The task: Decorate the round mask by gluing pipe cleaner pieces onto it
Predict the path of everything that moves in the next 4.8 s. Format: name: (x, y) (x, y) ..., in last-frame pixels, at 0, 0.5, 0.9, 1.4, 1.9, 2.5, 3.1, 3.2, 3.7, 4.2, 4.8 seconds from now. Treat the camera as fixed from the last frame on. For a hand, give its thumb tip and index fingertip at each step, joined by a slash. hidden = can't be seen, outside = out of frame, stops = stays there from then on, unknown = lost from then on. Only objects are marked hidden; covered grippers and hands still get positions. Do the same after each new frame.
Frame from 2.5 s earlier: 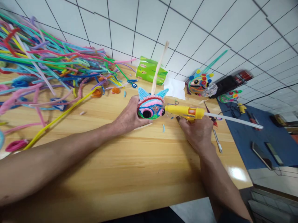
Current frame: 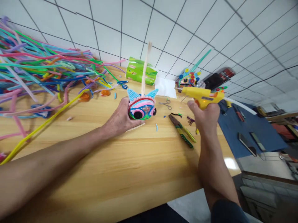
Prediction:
yellow hot glue gun: (201, 95) (194, 102) stops
small light blue pipe cleaner piece: (157, 128) (157, 128) (157, 128) (161, 122) (148, 110) (148, 111) hidden hidden hidden hidden hidden
right hand: (189, 102)/(190, 104) (189, 107)/(191, 106) (168, 129)/(170, 130) (164, 123)/(163, 123) (153, 110)/(148, 111) (153, 111)/(148, 112) (155, 111)/(153, 113) (154, 112)/(153, 113) (152, 113)/(153, 115) (150, 112)/(153, 115) (151, 112)/(153, 115)

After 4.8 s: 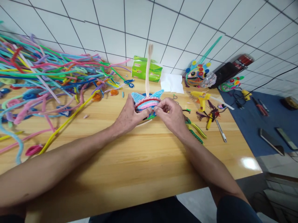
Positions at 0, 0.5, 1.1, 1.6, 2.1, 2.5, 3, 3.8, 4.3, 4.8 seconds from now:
round colorful mask with blue ears and a cream stick: (148, 106) (146, 106) (146, 106) (147, 104) (147, 103) (146, 102) (145, 101) (145, 100) (146, 100) (150, 79)
left hand: (151, 109)/(141, 100) (150, 108)/(140, 98) (151, 120)/(139, 103) (152, 119)/(142, 98) (151, 118)/(142, 99) (150, 115)/(139, 98) (149, 114)/(138, 95) (149, 113)/(139, 94) (149, 112)/(140, 94) (152, 88)/(145, 75)
right hand: (156, 107)/(159, 110) (157, 105)/(159, 108) (154, 105)/(158, 107) (159, 106)/(160, 97) (162, 106)/(158, 98) (165, 102)/(160, 97) (149, 112)/(156, 98) (155, 110)/(161, 99) (152, 112)/(157, 99) (155, 91)/(157, 81)

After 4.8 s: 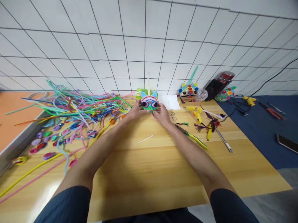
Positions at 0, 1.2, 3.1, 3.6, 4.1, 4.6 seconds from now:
orange pipe cleaner: (124, 116) (124, 116) (124, 116) (139, 124) (157, 133) (155, 137)
left hand: (150, 110)/(145, 100) (150, 109)/(144, 100) (176, 155)/(168, 160) (129, 115)/(126, 117) (152, 134)/(151, 138) (152, 139)/(152, 138)
right hand: (154, 111)/(155, 103) (154, 140)/(153, 138) (143, 163)/(144, 166) (145, 162)/(145, 164) (155, 138)/(155, 138) (154, 141)/(154, 141)

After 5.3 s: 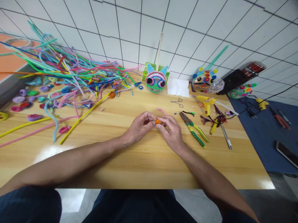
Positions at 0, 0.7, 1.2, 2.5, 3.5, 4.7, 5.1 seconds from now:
orange pipe cleaner: (158, 121) (157, 124) (161, 121) (158, 117) (159, 112) (158, 120) (157, 127)
left hand: (159, 123)/(155, 122) (156, 123)/(155, 123) (157, 119)/(152, 121) (150, 115)/(145, 118) (147, 109)/(145, 113) (158, 121)/(154, 126) (160, 122)/(150, 128)
right hand: (157, 124)/(156, 120) (156, 126)/(154, 123) (164, 120)/(163, 124) (165, 120)/(166, 122) (171, 118)/(169, 118) (166, 117)/(167, 121) (163, 131)/(167, 136)

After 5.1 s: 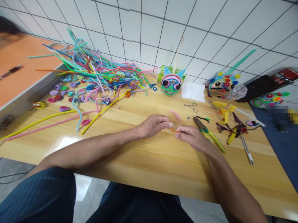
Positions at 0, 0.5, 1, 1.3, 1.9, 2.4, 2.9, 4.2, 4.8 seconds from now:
orange pipe cleaner: (172, 129) (170, 122) (172, 125) (172, 123) (159, 142) (152, 143) (161, 143) (155, 137) (157, 142)
left hand: (175, 124)/(164, 129) (176, 126)/(167, 130) (175, 124)/(166, 128) (173, 122)/(165, 127) (173, 125)/(167, 129) (173, 133)/(168, 135) (178, 126)/(173, 132) (177, 122)/(168, 130) (179, 129)/(171, 135)
right hand: (176, 134)/(180, 140) (180, 121)/(179, 120) (174, 129)/(174, 129) (179, 124)/(178, 124) (172, 128)/(175, 130) (179, 140)/(183, 141) (176, 125)/(177, 128) (178, 132)/(179, 136) (175, 127)/(175, 130)

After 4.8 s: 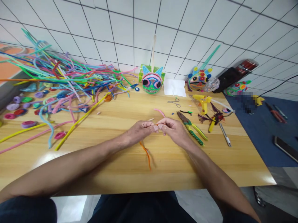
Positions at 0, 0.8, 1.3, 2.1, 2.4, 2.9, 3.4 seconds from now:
orange pipe cleaner: (142, 143) (141, 137) (140, 136) (139, 139) (145, 143) (145, 136) (144, 141)
left hand: (160, 126)/(155, 133) (156, 118)/(155, 125) (155, 118)/(154, 125) (158, 124)/(154, 129) (159, 127)/(153, 133) (154, 117)/(151, 123) (157, 129)/(150, 135)
right hand: (158, 125)/(159, 128) (161, 119)/(162, 124) (165, 122)/(167, 128) (164, 131)/(165, 133) (157, 126)/(159, 131) (157, 127)/(158, 128) (162, 133)/(164, 136)

